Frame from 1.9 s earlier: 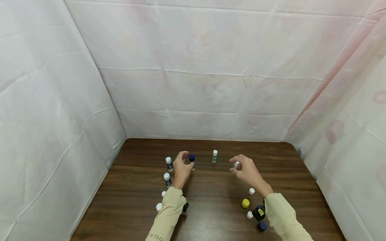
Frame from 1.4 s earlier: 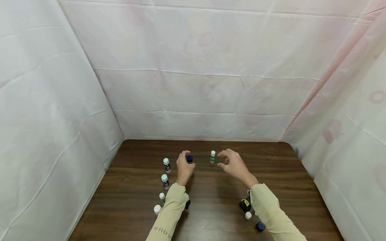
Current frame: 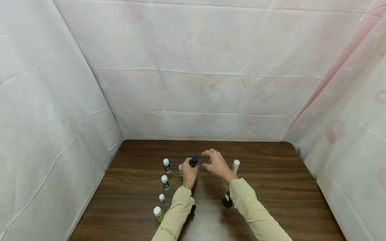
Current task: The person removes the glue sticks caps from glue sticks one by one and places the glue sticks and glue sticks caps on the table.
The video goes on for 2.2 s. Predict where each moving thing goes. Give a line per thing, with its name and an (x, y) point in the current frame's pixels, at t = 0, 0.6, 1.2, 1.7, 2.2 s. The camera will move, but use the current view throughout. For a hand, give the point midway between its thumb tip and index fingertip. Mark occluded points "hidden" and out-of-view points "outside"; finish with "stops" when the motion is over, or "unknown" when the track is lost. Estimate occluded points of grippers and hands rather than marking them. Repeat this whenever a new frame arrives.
dark blue cap: (195, 161) (198, 159) (202, 161) (205, 165) hidden

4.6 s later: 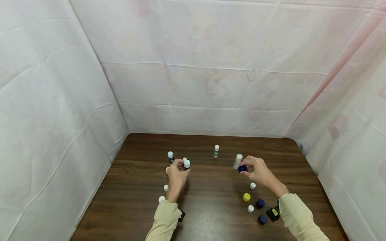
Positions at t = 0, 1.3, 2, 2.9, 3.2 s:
dark blue cap: (242, 169) (242, 183) stops
left hand: (186, 168) (186, 173) (187, 168) (202, 162) unknown
right hand: (240, 171) (240, 186) (246, 179) (250, 173) unknown

